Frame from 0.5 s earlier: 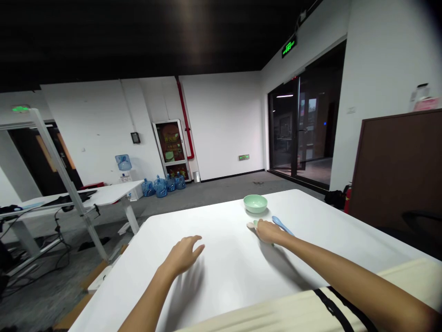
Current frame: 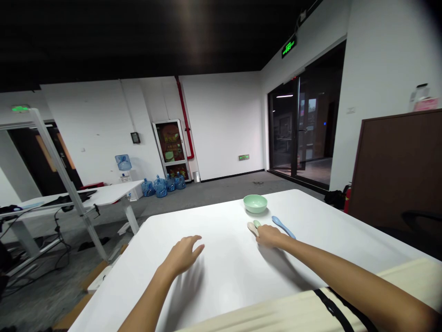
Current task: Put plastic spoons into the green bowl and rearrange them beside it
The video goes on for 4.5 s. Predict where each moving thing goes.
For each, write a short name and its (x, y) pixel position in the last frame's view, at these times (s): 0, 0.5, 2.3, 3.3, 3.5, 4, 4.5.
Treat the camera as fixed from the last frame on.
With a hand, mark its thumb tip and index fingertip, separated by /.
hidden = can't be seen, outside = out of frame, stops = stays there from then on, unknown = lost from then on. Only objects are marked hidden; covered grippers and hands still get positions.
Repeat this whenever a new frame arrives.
green plastic spoon: (258, 224) (258, 224) (233, 233) (235, 238) stops
right hand: (258, 240)/(261, 240) (258, 245)/(257, 239) (241, 244)/(240, 243) (241, 223)/(249, 221) (252, 222)/(259, 219) (264, 227)/(268, 220) (267, 228)/(270, 221)

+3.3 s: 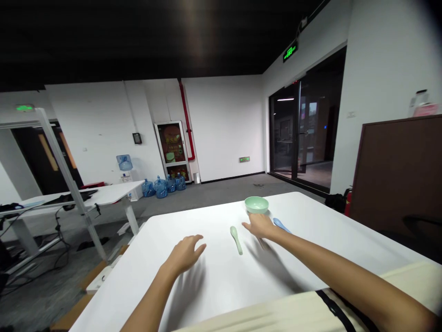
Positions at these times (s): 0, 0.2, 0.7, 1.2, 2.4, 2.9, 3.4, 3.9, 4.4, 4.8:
beige plastic spoon: (257, 234) (257, 234) (257, 234) (257, 234) (256, 232) (254, 208) (257, 205) (258, 209) stops
right hand: (243, 223)/(251, 222) (254, 223)/(260, 220) (265, 228)/(269, 221) (268, 229)/(272, 222) (260, 244)/(265, 242) (259, 215)/(264, 220) (262, 207)/(266, 208) (260, 207)/(266, 209) (264, 212)/(269, 206) (268, 227)/(271, 217)

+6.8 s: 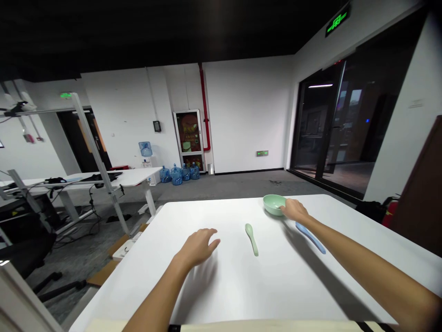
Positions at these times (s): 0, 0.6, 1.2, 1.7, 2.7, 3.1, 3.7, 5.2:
beige plastic spoon: (279, 208) (284, 220) (282, 231) (283, 236) (286, 240) stops
right hand: (283, 207)/(286, 209) (287, 220)/(295, 229) (283, 229)/(291, 239) (288, 249)/(293, 249) (288, 223)/(293, 221) (296, 231)/(298, 216) stops

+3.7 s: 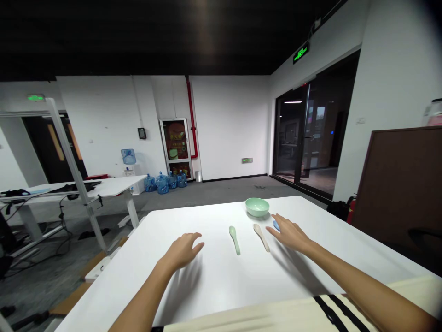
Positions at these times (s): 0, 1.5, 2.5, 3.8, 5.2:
beige plastic spoon: (261, 236) (261, 236) (259, 233) (261, 213) (285, 228)
right hand: (268, 227)/(271, 214) (268, 228)/(271, 216) (263, 239)/(267, 241) (268, 220)/(274, 225) (293, 236)/(294, 236)

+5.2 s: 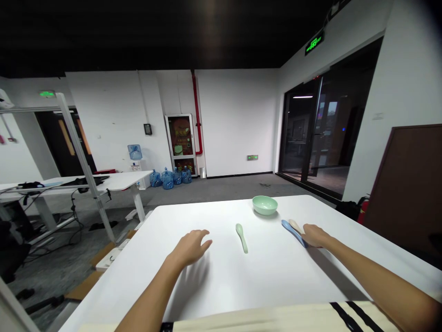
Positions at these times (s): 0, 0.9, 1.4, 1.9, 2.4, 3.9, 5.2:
beige plastic spoon: (297, 228) (296, 227) (296, 227) (296, 227) hidden (299, 227) (266, 204)
blue plastic spoon: (294, 232) (278, 230) (269, 233) (270, 232) (271, 236) stops
right hand: (304, 236)/(305, 237) (282, 234)/(288, 238) (272, 237)/(278, 240) (272, 237)/(280, 241) (283, 225)/(287, 222) (302, 232)/(308, 233) (269, 203)/(273, 205)

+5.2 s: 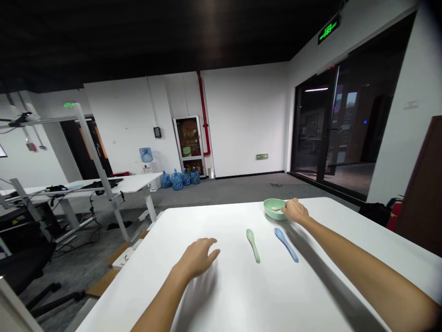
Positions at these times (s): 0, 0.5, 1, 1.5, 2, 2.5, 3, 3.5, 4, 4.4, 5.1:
beige plastic spoon: (279, 209) (278, 212) (285, 215) (285, 215) (285, 215) (285, 215) (285, 215) (279, 212) (278, 212) (271, 208) (260, 235)
right hand: (283, 207)/(287, 210) (281, 211)/(286, 212) (292, 206)/(296, 207) (304, 235)/(306, 221) (305, 241)/(307, 225) (306, 241)/(307, 226) (294, 221)/(299, 218) (281, 210)/(288, 212) (280, 211)/(284, 213) (276, 207)/(283, 215) (261, 230)/(270, 239)

